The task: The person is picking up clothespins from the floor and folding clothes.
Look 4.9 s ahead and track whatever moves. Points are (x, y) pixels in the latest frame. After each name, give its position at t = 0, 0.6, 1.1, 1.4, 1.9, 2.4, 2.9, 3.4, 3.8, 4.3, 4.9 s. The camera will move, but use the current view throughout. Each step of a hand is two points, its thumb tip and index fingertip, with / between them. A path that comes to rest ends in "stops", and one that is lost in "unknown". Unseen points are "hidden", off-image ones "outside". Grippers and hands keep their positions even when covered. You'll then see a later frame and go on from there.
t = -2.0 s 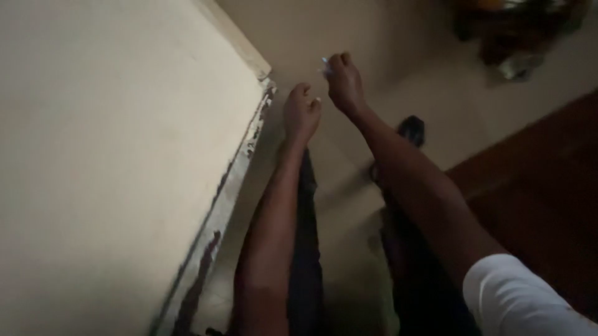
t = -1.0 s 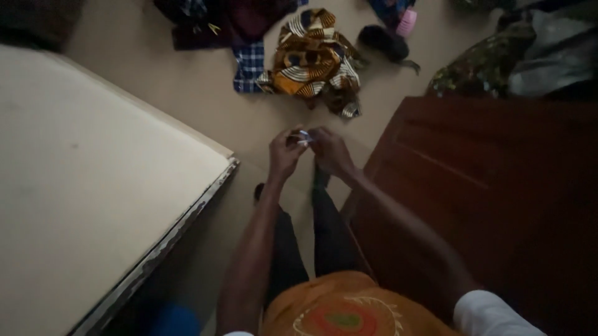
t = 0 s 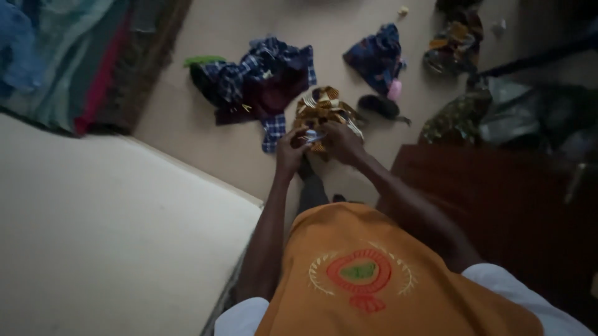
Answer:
light blue clothespin: (312, 136) (277, 65) outside outside outside outside outside outside outside outside outside
left hand: (311, 145)/(308, 127) (277, 74)/(273, 57) outside outside outside outside outside outside outside outside outside
right hand: (325, 139)/(319, 130) (286, 67)/(282, 60) outside outside outside outside outside outside outside outside outside

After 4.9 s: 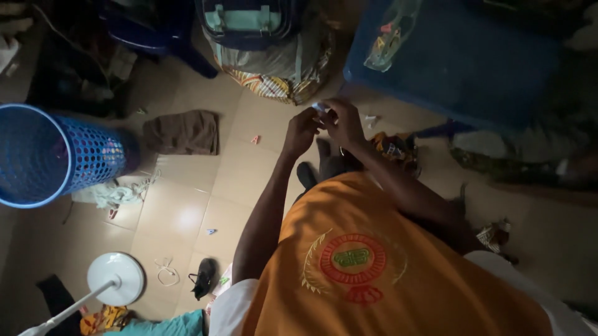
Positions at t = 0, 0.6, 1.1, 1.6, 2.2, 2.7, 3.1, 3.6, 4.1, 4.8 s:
light blue clothespin: (320, 108) (360, 50) hidden hidden hidden hidden hidden hidden hidden hidden
left hand: (314, 123)/(321, 111) (341, 60)/(354, 48) (393, 45)/(403, 36) (380, 44)/(386, 32) (391, 44)/(393, 31) (352, 39)/(353, 28) (288, 77)/(285, 69) (230, 146)/(226, 144) (211, 192)/(209, 192) (213, 242)/(210, 243)
right hand: (320, 112)/(320, 100) (369, 46)/(367, 48) (413, 31)/(418, 26) (411, 30)/(410, 19) (406, 19)/(408, 14) (362, 21)/(357, 10) (294, 63)/(290, 56) (229, 136)/(221, 133) (197, 186)/(192, 188) (203, 246)/(200, 252)

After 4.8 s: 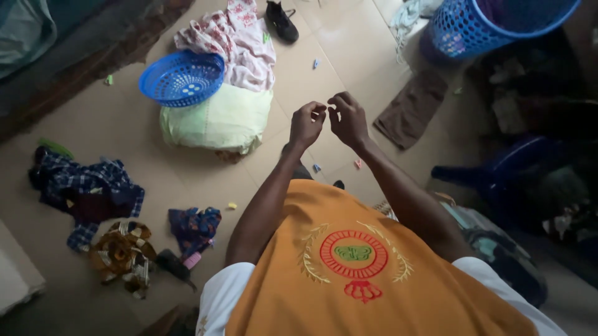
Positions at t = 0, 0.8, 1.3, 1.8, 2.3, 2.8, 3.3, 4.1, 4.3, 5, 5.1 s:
left hand: (325, 111)/(325, 106) (303, 29)/(304, 25) outside outside outside outside outside outside outside outside outside
right hand: (331, 108)/(329, 102) (309, 18)/(306, 10) outside outside outside outside outside outside outside outside outside

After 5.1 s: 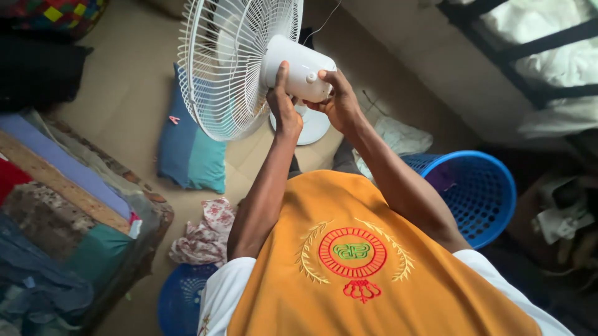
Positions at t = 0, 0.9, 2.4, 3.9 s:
left hand: (281, 67)/(282, 63) (350, 22)/(346, 21) outside (339, 61)/(349, 55)
right hand: (325, 73)/(318, 64) (397, 2)/(381, 0) outside outside

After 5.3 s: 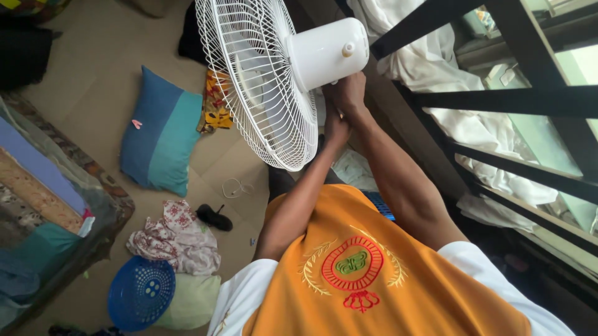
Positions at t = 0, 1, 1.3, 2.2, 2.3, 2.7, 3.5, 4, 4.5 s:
white pedestal fan: (292, 67) (292, 67) (292, 67) (292, 67) (292, 67) (292, 67) (295, 90) (297, 74) (292, 81)
left hand: (349, 109)/(333, 90) (346, 109)/(324, 84) (348, 111)/(327, 84) (333, 155)/(331, 146) (325, 162)/(324, 154) (289, 175)/(289, 166) (244, 101)/(281, 96) (259, 107)/(296, 107) (259, 116)/(287, 112)
right hand: (321, 84)/(329, 74) (320, 75)/(328, 60) (323, 76)/(330, 62) (323, 134)/(336, 123) (319, 142)/(331, 133) (290, 173)/(301, 164) (280, 159)/(320, 145) (299, 164)/(337, 144) (287, 164)/(345, 156)

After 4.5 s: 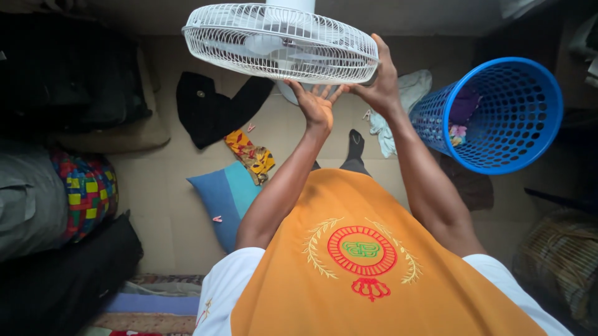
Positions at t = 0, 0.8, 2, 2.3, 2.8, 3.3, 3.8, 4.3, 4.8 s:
white pedestal fan: (283, 43) (284, 55) (279, 34) (279, 34) (279, 34) hidden hidden hidden hidden
left hand: (286, 83)/(300, 71) (285, 99)/(300, 93) (427, 136)/(433, 140) (491, 144)/(489, 153) (526, 223)/(519, 222) (558, 315)/(551, 312) outside outside outside
right hand: (338, 90)/(373, 34) (332, 106)/(356, 79) (435, 168)/(460, 151) (474, 181)/(503, 177) (503, 236)/(519, 244) (528, 315)/(541, 326) outside outside outside

